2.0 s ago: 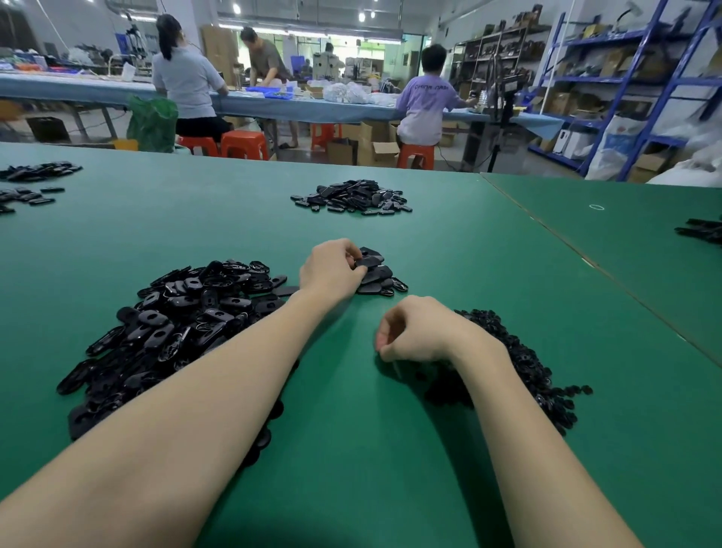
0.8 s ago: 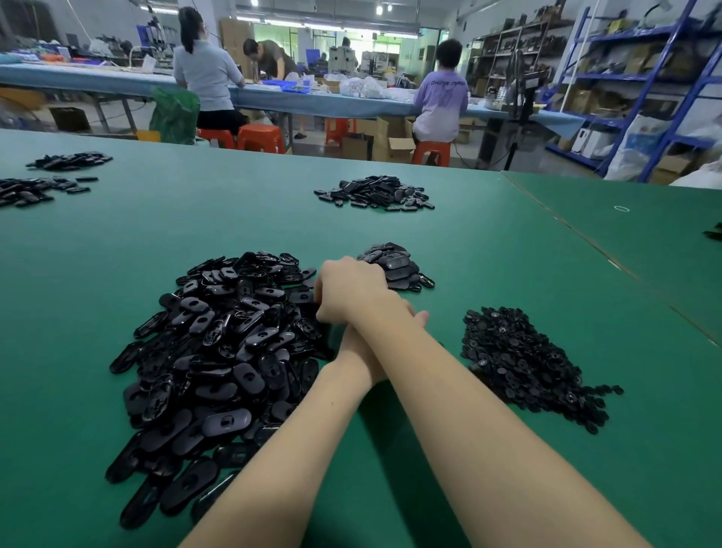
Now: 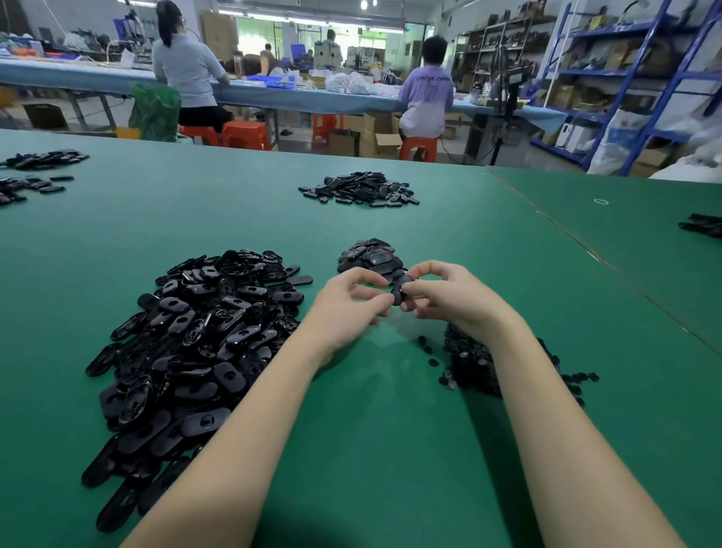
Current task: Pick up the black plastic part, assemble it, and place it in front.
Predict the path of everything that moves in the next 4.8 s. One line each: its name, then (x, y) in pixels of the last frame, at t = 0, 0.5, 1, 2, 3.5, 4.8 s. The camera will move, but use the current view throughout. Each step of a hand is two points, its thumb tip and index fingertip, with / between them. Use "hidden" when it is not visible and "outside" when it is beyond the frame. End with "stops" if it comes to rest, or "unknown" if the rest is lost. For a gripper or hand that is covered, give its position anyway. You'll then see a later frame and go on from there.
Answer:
black oval plastic part: (399, 289) (390, 299) (382, 301) (382, 297) (377, 301) (381, 306)
left hand: (388, 299)/(386, 288) (379, 302)/(383, 293) (372, 314)/(375, 295) (384, 307)/(384, 289) (376, 308)/(376, 297) (381, 313)/(383, 303)
right hand: (403, 291)/(407, 281) (420, 333)/(424, 332) (409, 321)/(414, 318) (391, 302)/(392, 298) (383, 306)/(387, 306) (392, 305)/(394, 300)

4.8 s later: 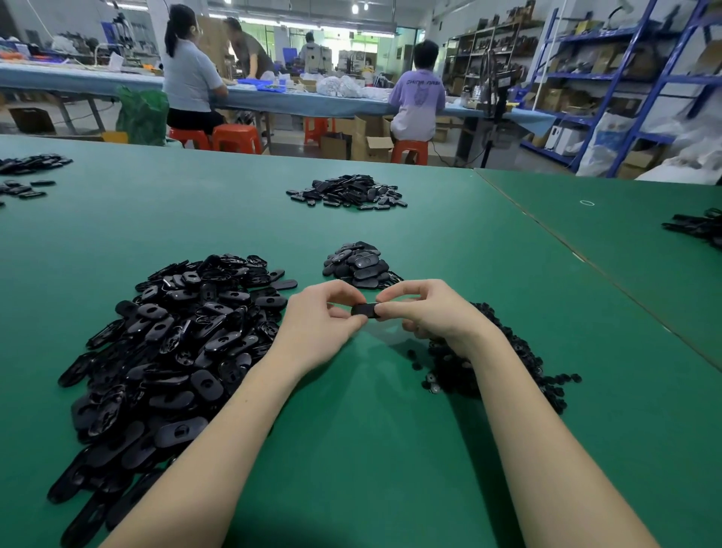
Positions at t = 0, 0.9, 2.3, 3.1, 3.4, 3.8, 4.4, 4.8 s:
black oval plastic part: (364, 310) (375, 278) hidden hidden hidden hidden hidden hidden
left hand: (364, 317)/(366, 307) (386, 279)/(379, 271) (359, 297)/(360, 291) (353, 306)/(356, 295) (358, 305)/(359, 293) (357, 304)/(356, 291) (364, 309)/(361, 293) (363, 307)/(359, 293)
right hand: (375, 309)/(378, 304) (406, 283)/(404, 289) (383, 317)/(384, 324) (386, 307)/(390, 306) (377, 302)/(378, 299) (379, 293)/(374, 292) (375, 301)/(374, 297) (373, 297)/(376, 295)

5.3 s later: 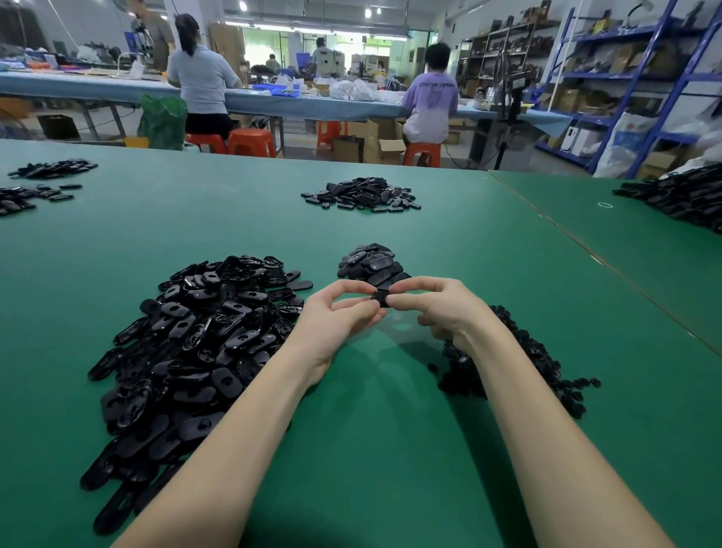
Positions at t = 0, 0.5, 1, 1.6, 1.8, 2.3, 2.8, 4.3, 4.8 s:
right hand: (385, 298)/(390, 292) (385, 290)/(390, 287) (383, 287)/(389, 284) (376, 304)/(381, 302) (378, 306)/(381, 303) (379, 311)/(384, 309) (385, 306)/(389, 302) (317, 292)/(300, 287) (309, 299)/(299, 292)

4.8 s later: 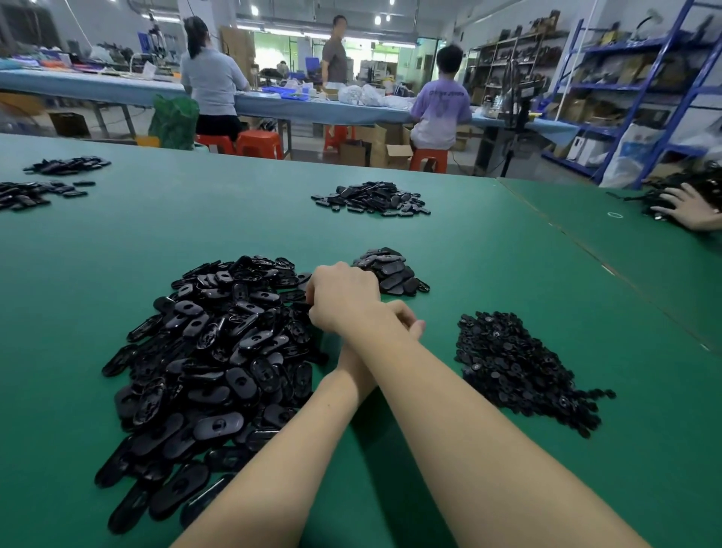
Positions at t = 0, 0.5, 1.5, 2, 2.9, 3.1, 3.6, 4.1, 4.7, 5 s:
black oval plastic part: hidden (411, 314) (398, 310) (397, 304) (402, 301) (400, 304) (398, 308) (393, 310) (394, 313) (410, 291)
right hand: (321, 302)/(311, 294) (411, 281)/(406, 280) (433, 363)/(437, 357) (413, 304)/(415, 307) (410, 300)/(413, 300) (405, 304)/(411, 301) (400, 312)/(404, 310) (402, 314)/(404, 315) (404, 319)/(409, 317) (422, 294)/(430, 285)

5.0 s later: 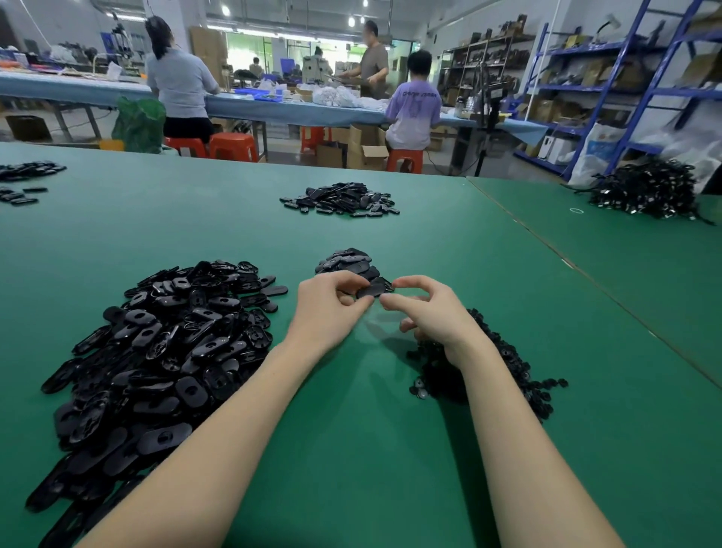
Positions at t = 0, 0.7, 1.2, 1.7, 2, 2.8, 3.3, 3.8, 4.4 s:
black oval plastic part: (370, 290) (353, 287) hidden hidden hidden hidden hidden hidden hidden
black oval plastic part: hidden hidden hidden hidden (267, 303) (375, 312) (370, 314) (369, 304) (368, 305)
small black round insert: hidden hidden hidden hidden hidden hidden (409, 352) (389, 317) (385, 301)
left hand: (369, 299)/(371, 288) (364, 282)/(358, 278) (274, 286)/(276, 274) (263, 298)/(257, 292) (257, 289)/(259, 291) (368, 309)/(372, 301) (363, 322)/(367, 308) (368, 319)/(369, 308) (363, 304)/(363, 292)
right hand: (382, 293)/(390, 284) (378, 298)/(382, 292) (353, 317)/(352, 316) (335, 330)/(335, 332) (334, 332)/(334, 334) (404, 335)/(405, 338) (410, 358)/(405, 349) (389, 320)/(389, 317) (385, 305)/(389, 301)

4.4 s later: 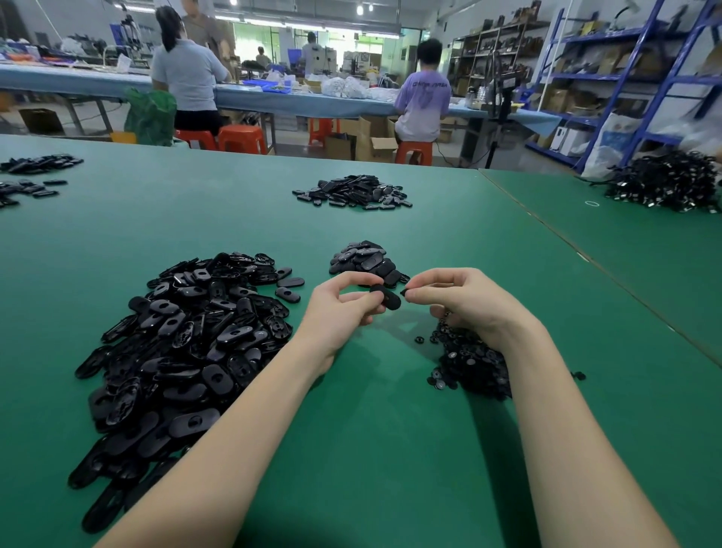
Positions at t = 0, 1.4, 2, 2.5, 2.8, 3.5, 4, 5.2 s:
black oval plastic part: (386, 297) (386, 299) (385, 301) (381, 299) (360, 287) (372, 292) (372, 292) hidden
left hand: (382, 296)/(382, 284) (386, 311)/(382, 295) (384, 309)/(377, 298) (371, 306)/(375, 294) (351, 284)/(360, 279) (366, 297)/(364, 286) (297, 292)/(274, 279) (377, 314)/(370, 306)
right hand: (403, 297)/(407, 294) (390, 303)/(398, 302) (390, 306)/(402, 307) (391, 302)/(396, 299) (393, 301)/(393, 300) (387, 306)/(386, 307) (379, 312)/(378, 314) (419, 322)/(420, 326)

